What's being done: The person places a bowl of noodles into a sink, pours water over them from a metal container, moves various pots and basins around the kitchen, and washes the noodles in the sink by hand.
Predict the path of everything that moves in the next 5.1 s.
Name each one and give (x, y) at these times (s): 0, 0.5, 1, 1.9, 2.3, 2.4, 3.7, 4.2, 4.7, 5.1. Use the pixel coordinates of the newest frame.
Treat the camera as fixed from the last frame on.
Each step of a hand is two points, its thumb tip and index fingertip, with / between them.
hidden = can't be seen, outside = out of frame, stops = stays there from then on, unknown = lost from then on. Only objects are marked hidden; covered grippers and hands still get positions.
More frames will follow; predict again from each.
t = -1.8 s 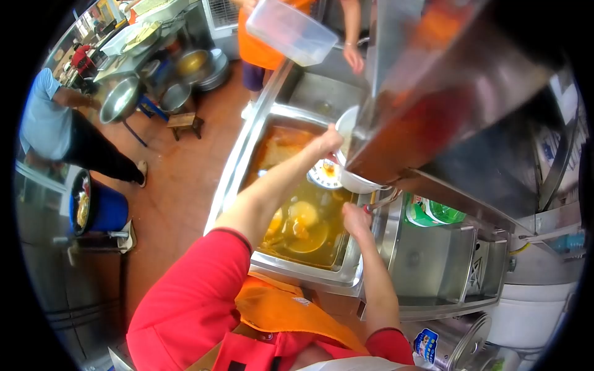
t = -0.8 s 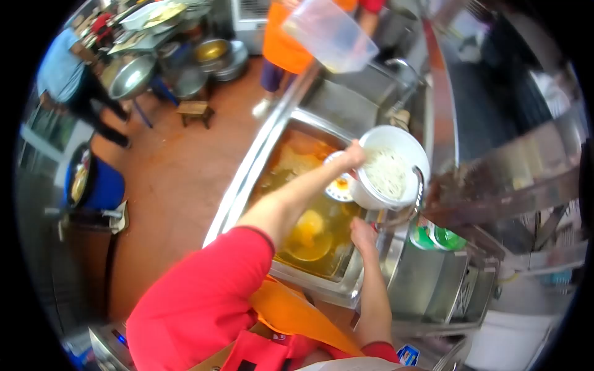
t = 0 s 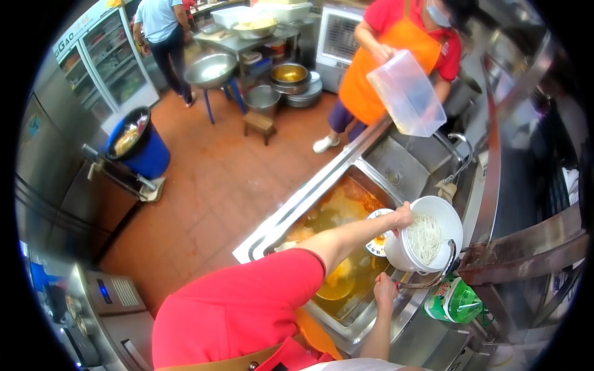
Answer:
curved faucet with red-marked handle: (443, 275) (444, 274) (443, 273) (443, 273) (442, 274) (442, 274) (442, 275) (429, 280) (416, 285) (414, 281)

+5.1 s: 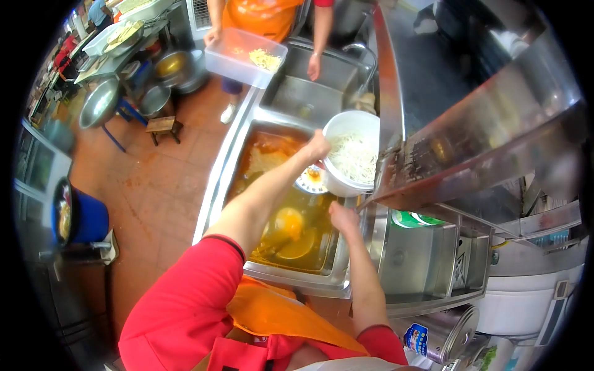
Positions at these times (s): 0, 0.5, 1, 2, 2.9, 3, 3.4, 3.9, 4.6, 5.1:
white plastic tub of noodles: (354, 153) (350, 153) (346, 163) (353, 162) (352, 163) (353, 164) (353, 163) (344, 166) (342, 165) (351, 163)
left hand: (330, 144)/(329, 138) (332, 143)/(331, 141) (327, 155)/(325, 147) (327, 148)/(320, 143) (326, 150)/(319, 145) (328, 150)/(320, 144) (331, 150)/(322, 144) (331, 151)/(326, 144) stops
right hand: (336, 210)/(335, 208) (336, 208)/(336, 207) (335, 215)/(335, 215) (336, 214)/(333, 213) (336, 215)/(333, 213) (335, 215)/(333, 213) (335, 215)/(333, 214) (340, 214)/(335, 214) (337, 213)/(337, 206) (341, 219)/(348, 214)

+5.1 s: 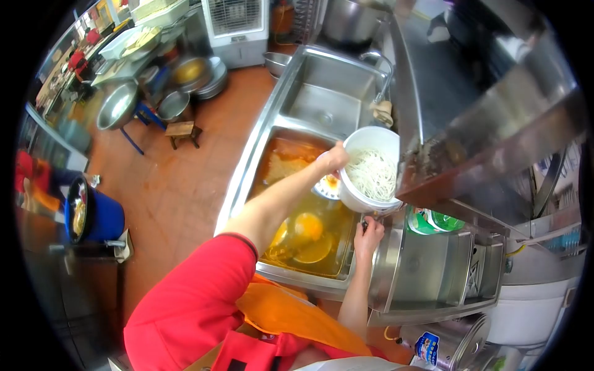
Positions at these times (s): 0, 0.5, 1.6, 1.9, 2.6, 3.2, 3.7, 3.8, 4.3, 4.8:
white plastic tub of noodles: (370, 170) (376, 168) (344, 177) (250, 170) (106, 188) (151, 94) (235, 31) (253, 27) (323, 56) (334, 81)
curved faucet with red-marked handle: (385, 213) (401, 217) (397, 196) stops
left hand: (349, 157)/(347, 149) (353, 159)/(345, 150) (312, 176)/(313, 157) (211, 189)/(211, 161) (90, 206)/(90, 194) (128, 109)/(131, 99) (210, 31)/(221, 21) (228, 24)/(242, 16) (312, 43)/(324, 52) (327, 68)/(330, 75)
right hand: (360, 224)/(366, 219) (367, 224)/(368, 224) (359, 216)/(372, 193) (269, 217)/(285, 184) (118, 205)/(128, 187) (163, 108)/(178, 97) (226, 46)/(248, 44) (239, 41)/(261, 42) (304, 63)/(322, 71) (321, 90)/(332, 95)

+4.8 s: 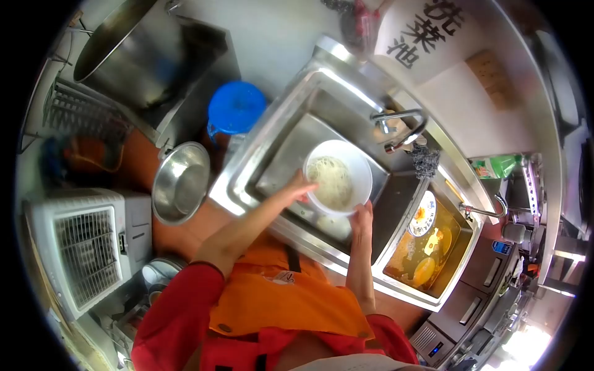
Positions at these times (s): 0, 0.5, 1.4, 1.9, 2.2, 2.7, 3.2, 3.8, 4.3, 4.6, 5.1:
chrome gooseneck faucet: (420, 124) (421, 125) (404, 119) stops
left hand: (320, 184)/(310, 173) (301, 184)/(296, 170) (201, 258)/(201, 248) (232, 319)/(231, 315) (243, 333)/(243, 329) (245, 352)/(244, 347) (251, 361)/(251, 357) outside outside (321, 365)/(320, 362) (289, 352)/(288, 349)
right hand: (354, 207)/(358, 191) (408, 149)/(403, 143) (359, 166)/(358, 159) (275, 199)/(271, 197) (243, 221)/(241, 219) (194, 265)/(192, 264) (196, 279)/(198, 280) (257, 321)/(257, 320) (251, 336)/(251, 333) (230, 332)/(230, 325) (225, 320)/(220, 316)

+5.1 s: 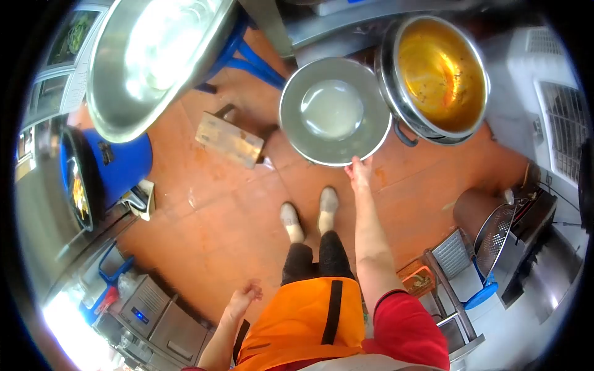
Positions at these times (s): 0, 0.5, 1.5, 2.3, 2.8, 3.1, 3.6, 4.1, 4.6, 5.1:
deep steel pail: (335, 112) (334, 113) (334, 113) (321, 177) (326, 285) outside outside outside outside outside
left hand: (257, 290)/(259, 283) (265, 277)/(268, 269) (286, 170)/(280, 161) (266, 180)/(268, 165) (238, 301)/(241, 281) outside unknown
right hand: (353, 158)/(363, 150) (390, 122)/(397, 118) (377, 129)/(383, 123) (366, 199)/(373, 186) (396, 310)/(408, 291) outside outside outside outside outside

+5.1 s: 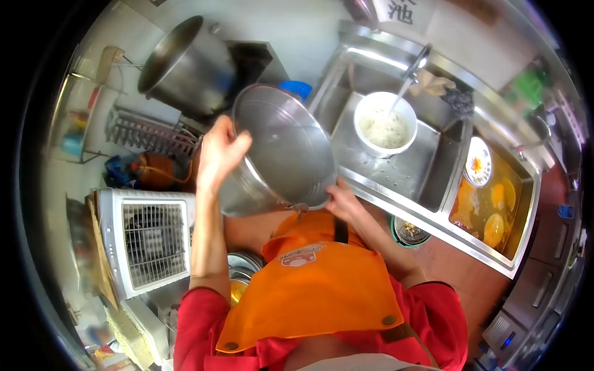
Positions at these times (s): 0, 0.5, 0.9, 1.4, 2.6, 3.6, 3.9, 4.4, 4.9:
deep steel pail: (278, 151) (291, 146) (281, 145) (299, 118) (391, 95) (420, 121) (418, 120) (385, 109) (317, 93)
left hand: (243, 133)/(227, 140) (275, 112)/(256, 121) (311, 90)/(288, 98) (379, 87)/(363, 83) (368, 58)/(351, 64) (335, 70)/(330, 78) (331, 74)/(327, 81) (301, 61)/(294, 70) (263, 73)/(248, 87)
right hand: (326, 188)/(326, 174) (335, 180)/(331, 168) (336, 176)/(333, 171) (340, 167)/(340, 168) (423, 153)/(427, 142) (471, 150)/(474, 139) (467, 149)/(472, 139) (440, 147)/(441, 135) (389, 125)/(388, 113)

